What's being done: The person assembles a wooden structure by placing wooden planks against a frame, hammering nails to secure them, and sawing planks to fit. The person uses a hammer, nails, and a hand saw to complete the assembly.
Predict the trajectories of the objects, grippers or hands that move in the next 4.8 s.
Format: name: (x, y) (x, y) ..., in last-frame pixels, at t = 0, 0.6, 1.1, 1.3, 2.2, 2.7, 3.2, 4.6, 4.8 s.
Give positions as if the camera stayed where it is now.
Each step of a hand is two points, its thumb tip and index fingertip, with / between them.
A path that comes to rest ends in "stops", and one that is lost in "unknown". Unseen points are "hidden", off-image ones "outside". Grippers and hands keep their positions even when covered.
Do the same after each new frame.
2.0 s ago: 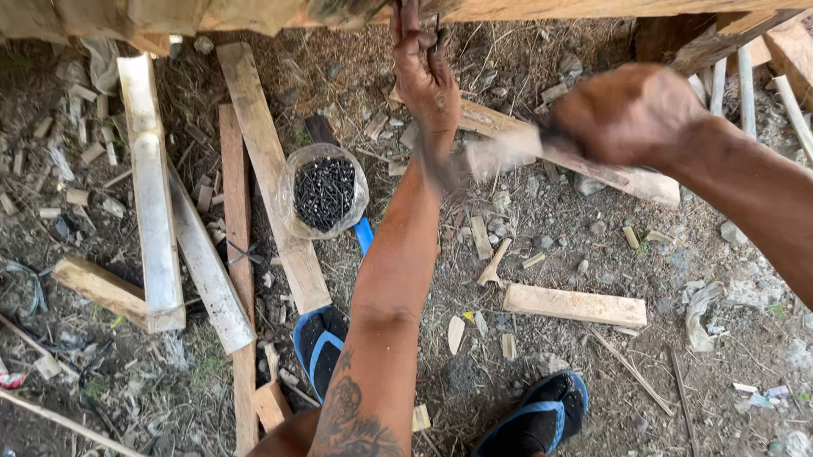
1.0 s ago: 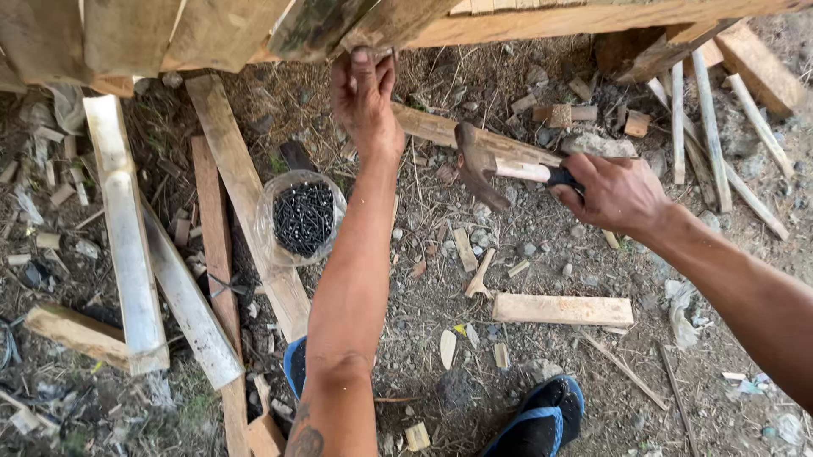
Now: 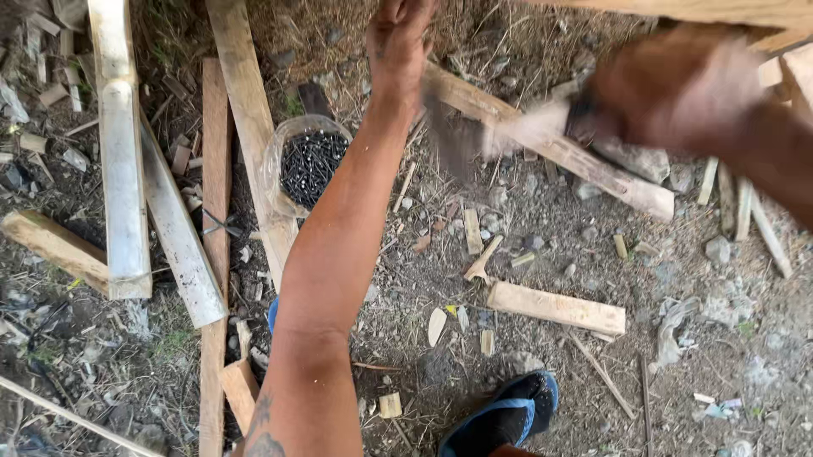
claw hammer: (533, 129) (521, 217) (545, 104) (563, 73) (523, 264) (529, 283) stops
bamboo slat with dark streaks: (546, 142) (546, 142) (546, 142) (546, 142) (580, 171) outside outside outside outside
left hand: outside outside outside (447, 8)/outside (525, 171)/(558, 134) (675, 180)/(699, 134) (564, 71)/(551, 65) (551, 41)/(557, 43) (552, 40)/(560, 39)
right hand: (606, 112)/(628, 109) (593, 144)/(609, 143) (602, 125)/(634, 119) (602, 122)/(635, 107) (544, 265)/(551, 262) (561, 194)/(594, 178) (744, 7)/outside (704, 25)/outside (694, 25)/outside

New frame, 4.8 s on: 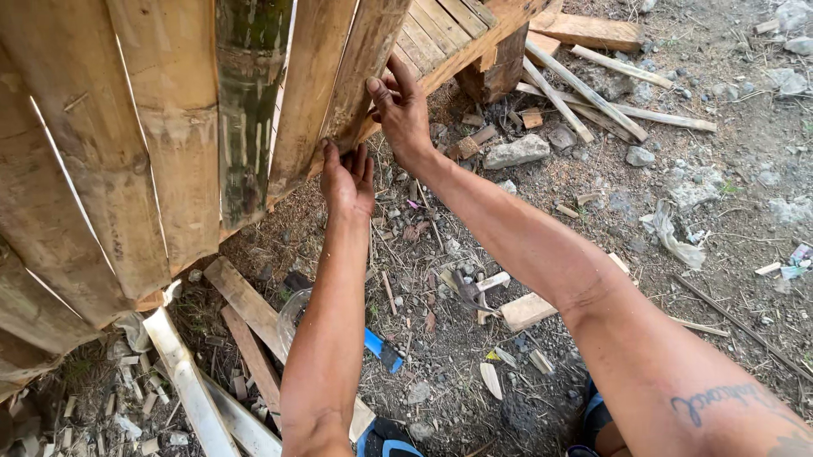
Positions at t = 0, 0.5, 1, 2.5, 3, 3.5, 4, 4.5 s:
claw hammer: (493, 281) (493, 281) (493, 281) (501, 278) (434, 207) (423, 209) (421, 209) (407, 199)
bamboo slat with dark streaks: (368, 51) (341, 88) (332, 110) hidden (382, 78) (380, 80) (380, 88) hidden
left hand: (326, 145)/(336, 139) (340, 208)/(344, 204) (314, 327)/(309, 325) (373, 121)/(381, 117) (371, 121)/(378, 118) (375, 120)/(377, 117) (365, 114)/(376, 110) (344, 109)/(404, 101)
right hand: (372, 88)/(386, 53) (357, 97)/(375, 88) (357, 98)/(346, 119) (529, 276)/(523, 256) (431, 239)/(419, 241) (402, 232)/(385, 246) (411, 232)/(392, 243) (401, 224)/(387, 238)

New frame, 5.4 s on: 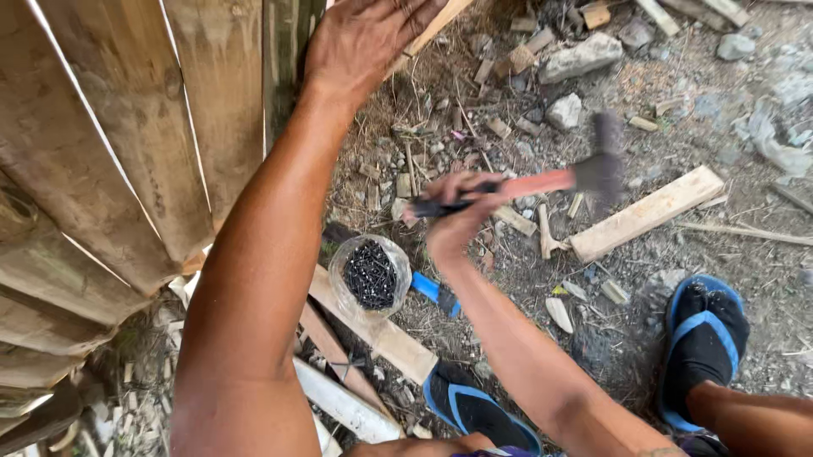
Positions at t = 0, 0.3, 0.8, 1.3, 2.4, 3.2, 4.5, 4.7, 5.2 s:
claw hammer: (527, 185) (492, 168) (506, 167) (459, 168) (443, 153) outside outside outside outside
left hand: (379, 23)/outside (362, 26)/outside (357, 22)/outside (362, 246)/(362, 246) (365, 258)/(363, 241) outside outside outside outside
right hand: (472, 169)/(444, 181) (474, 181)/(442, 187) (447, 171)/(426, 183) (455, 195)/(445, 211) (446, 182)/(438, 192) outside outside outside outside

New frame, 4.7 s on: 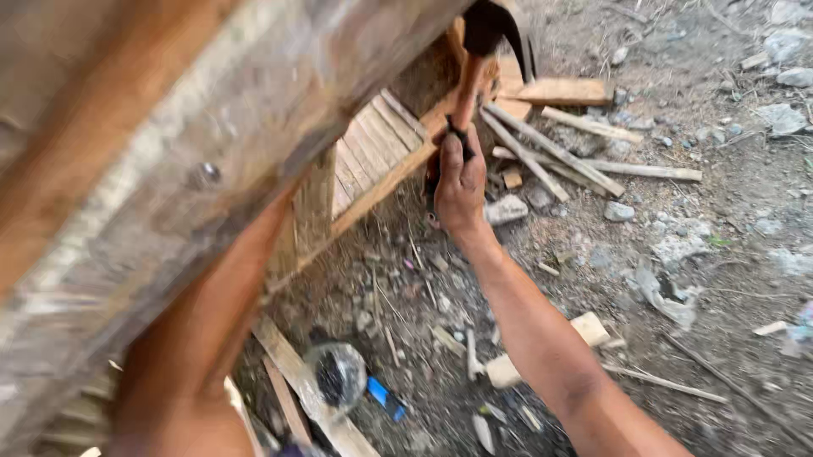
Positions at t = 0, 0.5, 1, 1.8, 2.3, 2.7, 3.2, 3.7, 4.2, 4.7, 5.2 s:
claw hammer: (467, 89) (611, 166) (613, 141) (614, 112) (625, 99) (634, 89) (487, 206) (390, 283) (395, 350) (410, 338) (410, 338)
pale tan bamboo slat: (311, 391) (311, 391) (311, 391) (311, 391) (311, 391) (311, 391) (311, 391) (311, 391) (311, 391) (311, 391) outside
left hand: (357, 60)/(349, 54) (356, 71)/(345, 68) (362, 76)/(350, 76) (375, 83)/(359, 86) (371, 93)/(353, 97) (373, 104)/(354, 110) (392, 130)/(371, 133) (312, 300)/(297, 301) outside outside outside
right hand: (454, 140)/(439, 148) (519, 139)/(495, 115) (443, 75)/(437, 62) (449, 69)/(443, 74) (440, 78)/(437, 89) (448, 63)/(443, 79) (446, 73)/(441, 94) (403, 304)/(408, 294) (351, 387)/(349, 381) (354, 428)/(356, 415) (399, 386)/(397, 348)

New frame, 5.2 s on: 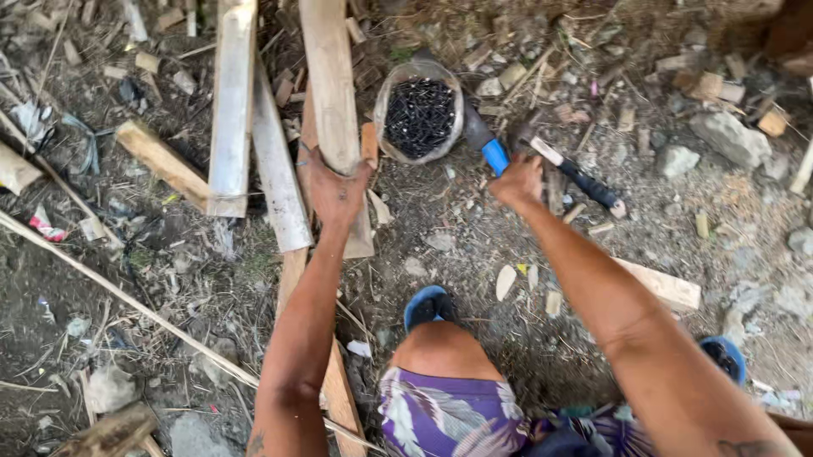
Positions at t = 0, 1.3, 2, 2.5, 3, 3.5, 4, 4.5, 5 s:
pale tan bamboo slat: (333, 95) (402, 161) (337, 197) (393, 133) (778, 116) outside outside outside outside
short wooden block with bark edge: (165, 165) (165, 165) (135, 168) (147, 169) (760, 211) outside stops
machete with blue handle: (479, 133) (628, 180) stops
left hand: (367, 159)/(317, 140) (283, 168)/(242, 145) (223, 188)/(209, 198) (194, 202)/(189, 208) (559, 187)/(556, 140) (798, 198)/(784, 179) outside outside outside
right hand: (493, 179)/(523, 148) (427, 191)/(438, 145) (367, 217)/(371, 165) (420, 166)/(428, 111) (810, 154)/outside outside outside unknown

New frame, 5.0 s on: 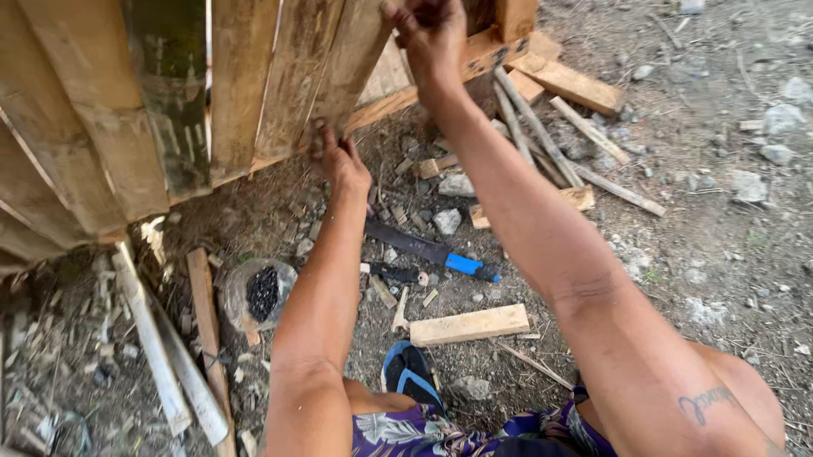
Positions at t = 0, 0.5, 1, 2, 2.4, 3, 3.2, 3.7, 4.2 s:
pale tan bamboo slat: (353, 53) (350, 50) (361, 44) outside outside outside outside outside (451, 16)
machete with blue handle: (427, 251) (427, 251) (429, 235) (472, 224) outside outside outside (551, 121) (541, 203)
left hand: (321, 122)/(312, 129) (367, 112)/(362, 105) (383, 64)/(406, 36) (388, 50)/(398, 28) (395, 55)/(408, 41) (409, 54)/(407, 42) (405, 52)/(407, 50) (399, 23)/outside (436, 78)/(413, 21)
right hand: (392, 7)/(400, 4) (403, 6)/(405, 5) (441, 247)/(448, 232) (507, 251)/(515, 234) (544, 98)/(571, 73) outside (575, 27)/(588, 10) (556, 192)/(575, 181) (587, 209)/(583, 182)

